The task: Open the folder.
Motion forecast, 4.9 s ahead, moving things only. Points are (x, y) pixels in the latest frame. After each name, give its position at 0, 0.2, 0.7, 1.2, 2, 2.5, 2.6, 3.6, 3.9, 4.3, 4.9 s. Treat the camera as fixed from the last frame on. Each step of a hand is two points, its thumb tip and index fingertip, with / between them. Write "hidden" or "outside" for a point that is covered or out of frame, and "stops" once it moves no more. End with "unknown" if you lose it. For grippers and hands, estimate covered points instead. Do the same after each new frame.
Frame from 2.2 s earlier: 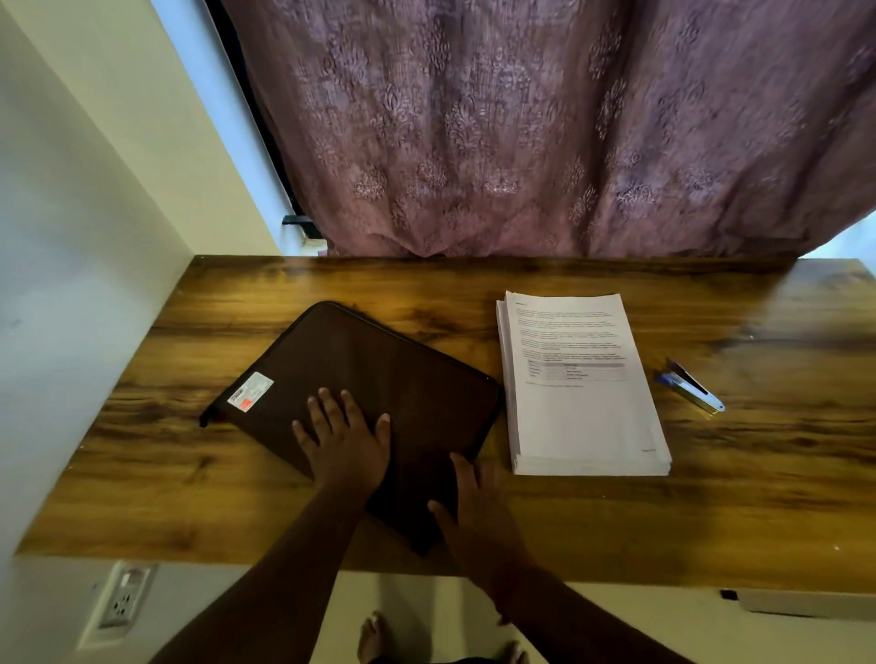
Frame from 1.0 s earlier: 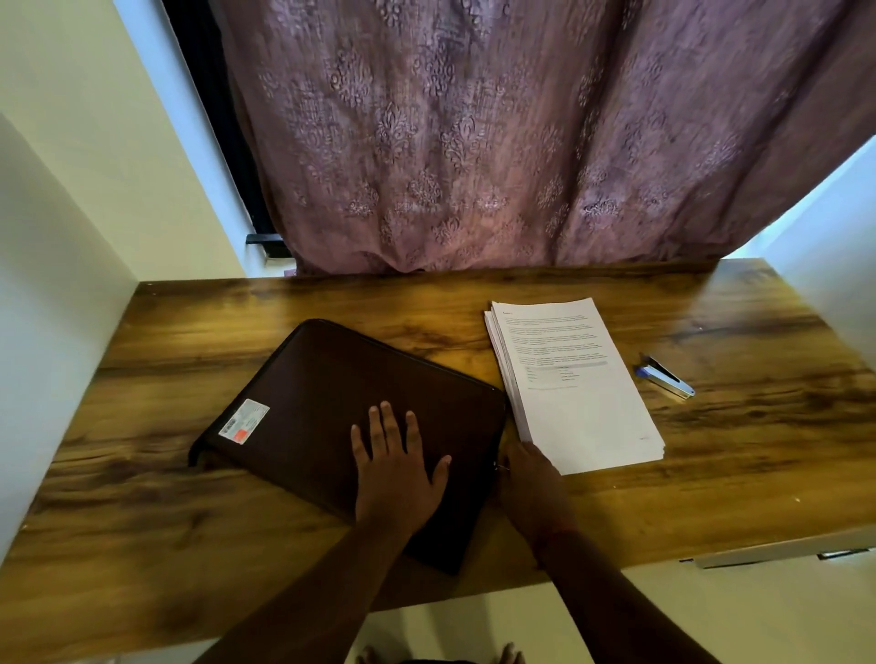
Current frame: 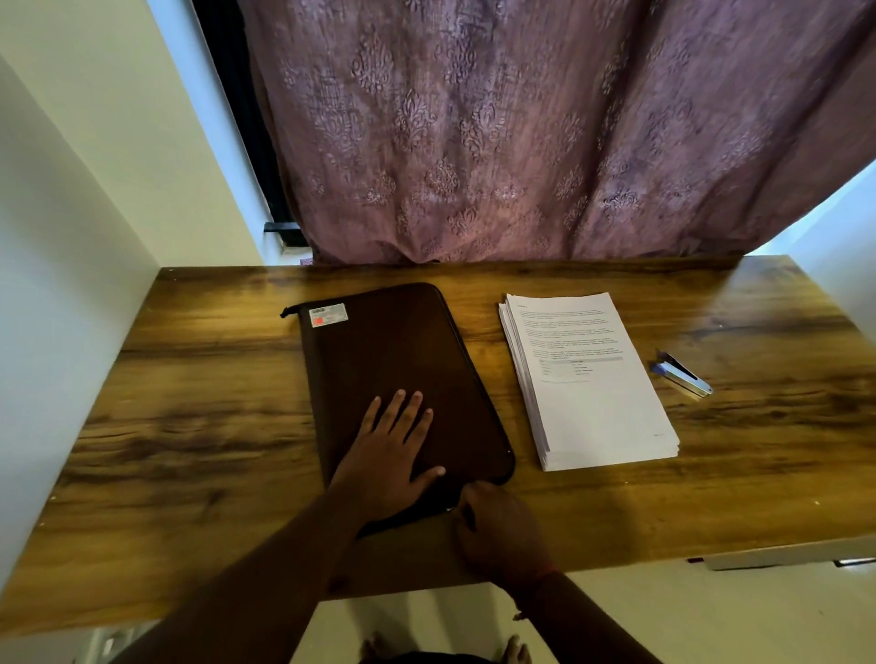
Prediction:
dark zippered document folder: (394, 394) (399, 395) (407, 398) (414, 399) (397, 404) (386, 402) (385, 402) (390, 409) (395, 411) (389, 410) (384, 414)
left hand: (443, 466)/(425, 408) (442, 470)/(428, 411) (484, 499)/(473, 453) (465, 501)/(464, 464) (436, 522)/(447, 489) (417, 524)/(429, 502) (426, 512)/(438, 495) (466, 521)/(473, 479) (497, 451)/(472, 402) (486, 427)/(454, 383) (486, 443)/(462, 395)
right hand: (454, 506)/(456, 511) (496, 489)/(500, 494) (501, 488)/(507, 489) (507, 482)/(516, 486) (507, 467)/(513, 471) (498, 470)/(494, 462) (493, 469)/(488, 463) (476, 379)/(465, 363) (472, 388)/(462, 379) (472, 377)/(466, 370) (471, 351)/(471, 353)

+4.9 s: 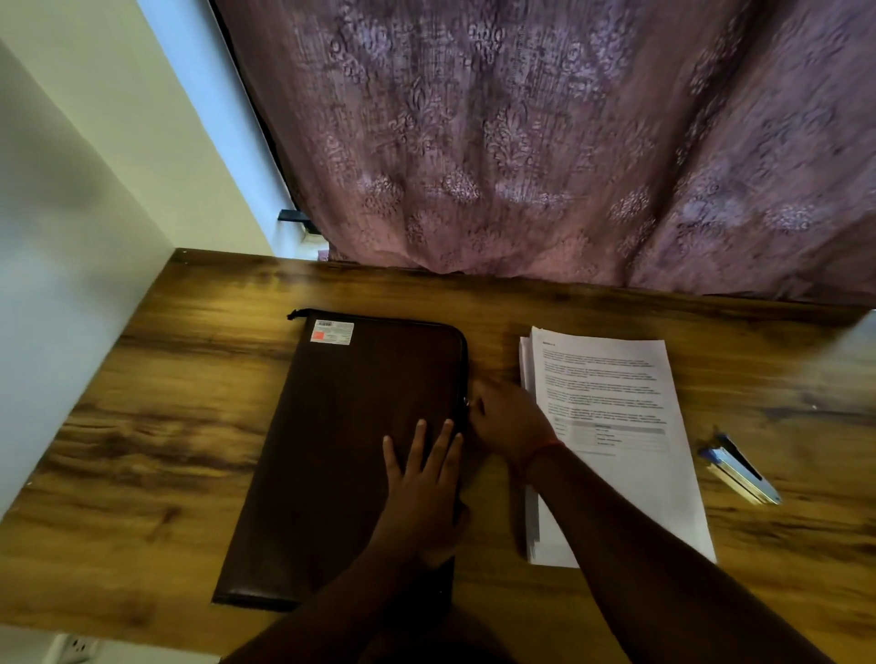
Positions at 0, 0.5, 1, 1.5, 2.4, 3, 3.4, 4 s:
left hand: (468, 511)/(454, 445) (471, 455)/(454, 396) (475, 465)/(453, 406) (472, 454)/(451, 399) (470, 408)/(467, 395) (493, 399)/(472, 400) unknown
right hand: (472, 396)/(473, 397) (481, 371)/(479, 373) (478, 332)/(467, 325) (463, 318)/(460, 322) (450, 324)/(448, 329) (460, 323)/(453, 323) (396, 316)/(391, 319) (385, 350)/(383, 328)

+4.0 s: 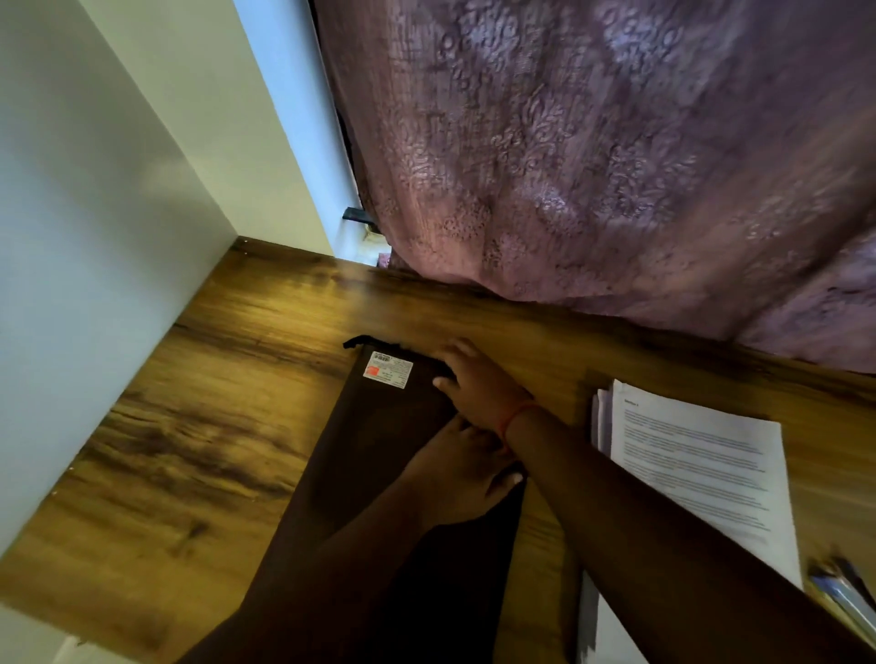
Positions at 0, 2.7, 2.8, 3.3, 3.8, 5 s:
dark zippered document folder: (397, 507) (358, 558) (356, 549) (362, 511) (368, 491) (418, 495)
left hand: (511, 472)/(515, 447) outside/(229, 652) outside/(240, 649) (235, 557)/(238, 545) (236, 492)/(238, 486) (334, 588)/(344, 616)
right hand: (441, 381)/(441, 354) outside/(289, 588) outside/(330, 583) outside/(420, 583) (391, 662)/(392, 663) (437, 606)/(447, 609)

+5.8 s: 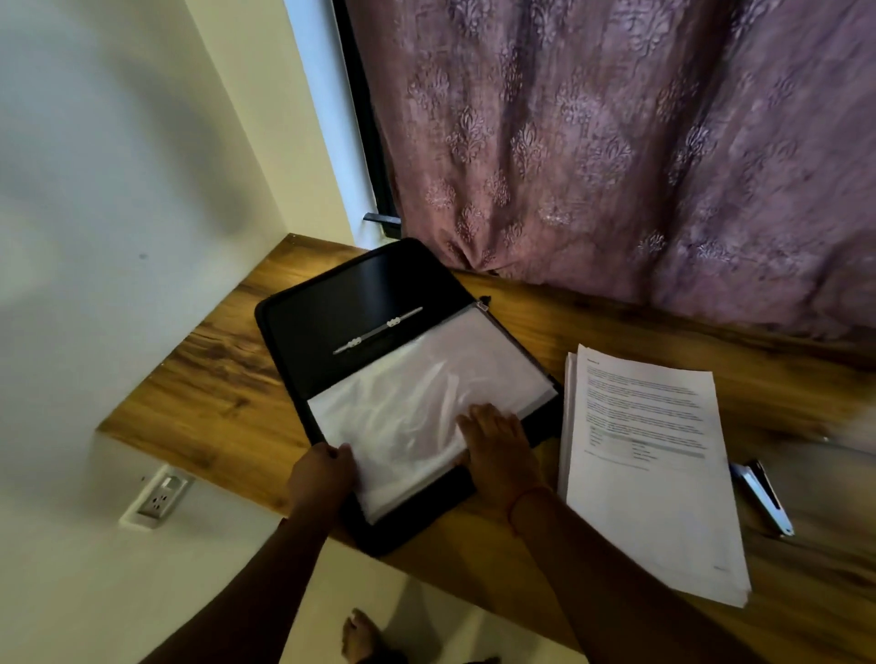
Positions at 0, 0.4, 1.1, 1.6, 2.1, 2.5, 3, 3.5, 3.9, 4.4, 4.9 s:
dark zippered document folder: (404, 381) (376, 381) (360, 371) (358, 370) (353, 383) (359, 400) (375, 403) (376, 403) (387, 422) (385, 432) (390, 434)
left hand: (344, 443)/(342, 465) (407, 470)/(409, 486) (336, 359)/(337, 364) (355, 393)/(352, 370) (358, 403)/(338, 380) (388, 421)/(348, 401) (401, 430)/(376, 399) (406, 439)/(374, 400) (404, 502)/(394, 435) (389, 478)/(391, 445) (392, 491)/(400, 446)
right hand: (460, 452)/(462, 413) (496, 404)/(511, 365) (471, 407)/(502, 400) (463, 391)/(493, 376) (447, 385)/(459, 363) (463, 428)/(459, 396) (460, 405)/(478, 372) (474, 409)/(490, 376) (486, 431)/(505, 402) (485, 455)/(509, 426) (493, 454)/(510, 421)

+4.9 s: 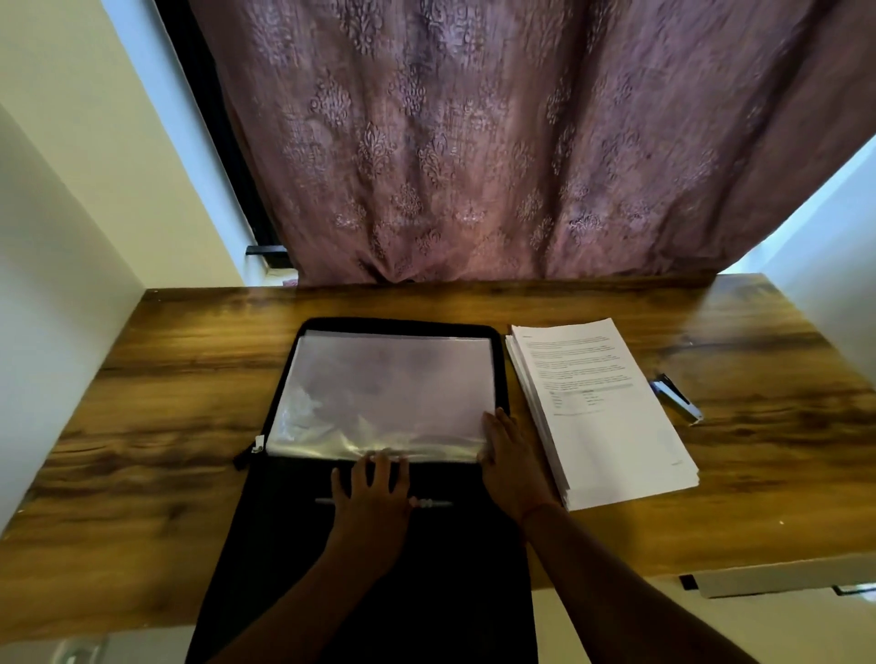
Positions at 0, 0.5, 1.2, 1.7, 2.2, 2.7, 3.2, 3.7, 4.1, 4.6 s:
dark zippered document folder: (376, 472) (404, 481) (399, 477) (399, 480) (407, 476) (388, 470) (386, 487) (388, 482) (382, 478) (371, 468)
left hand: (399, 528)/(390, 479) (433, 518)/(419, 488) (426, 484)/(410, 446) (427, 483)/(412, 448) (363, 452)/(332, 428) (328, 448)/(265, 443) (325, 489)/(286, 517) (266, 462)/(234, 440) (267, 445)/(225, 445) (248, 469)/(190, 472)
right hand: (484, 449)/(486, 413) (498, 409)/(495, 403) (491, 399)/(493, 390) (493, 416)/(495, 404) (498, 412)/(493, 414) (455, 389)/(459, 360) (416, 432)/(411, 396) (383, 493)/(406, 461) (376, 508)/(392, 451) (393, 484)/(378, 426)

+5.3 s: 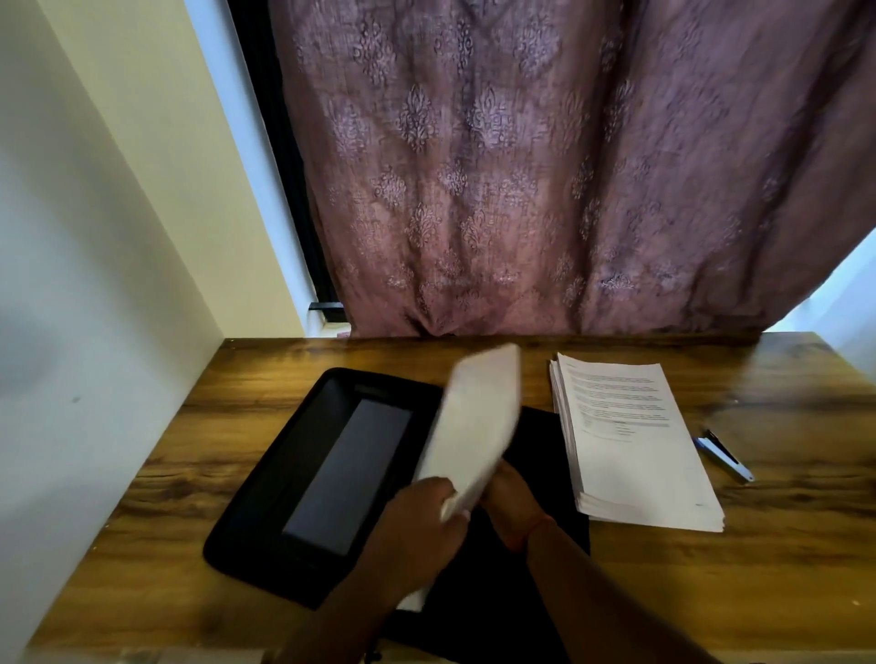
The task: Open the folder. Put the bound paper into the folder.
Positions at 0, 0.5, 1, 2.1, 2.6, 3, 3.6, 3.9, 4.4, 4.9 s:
dark zippered document folder: (404, 500) (405, 505) (408, 490) (419, 459) stops
stapled printed paper: (631, 438) (631, 438) (631, 438) (631, 438) (631, 438) (631, 438) (631, 438) (631, 438) (634, 473) (649, 468)
left hand: (468, 513)/(451, 518) (459, 512)/(423, 473) (432, 497)/(415, 445) (428, 477)/(417, 429) (455, 479)/(437, 443) (512, 542)/(494, 488) (546, 530)/(518, 501) (544, 531)/(507, 498) (525, 516)/(511, 509) (508, 491)/(504, 497)
right hand: (470, 478)/(467, 464) (544, 496)/(549, 479) (499, 534)/(501, 531) (531, 520)/(526, 510) (518, 500)/(529, 489) (519, 503)/(528, 491) (521, 502)/(508, 498) (585, 473)/(574, 472) (685, 497)/(705, 490) (720, 484)/(710, 462)

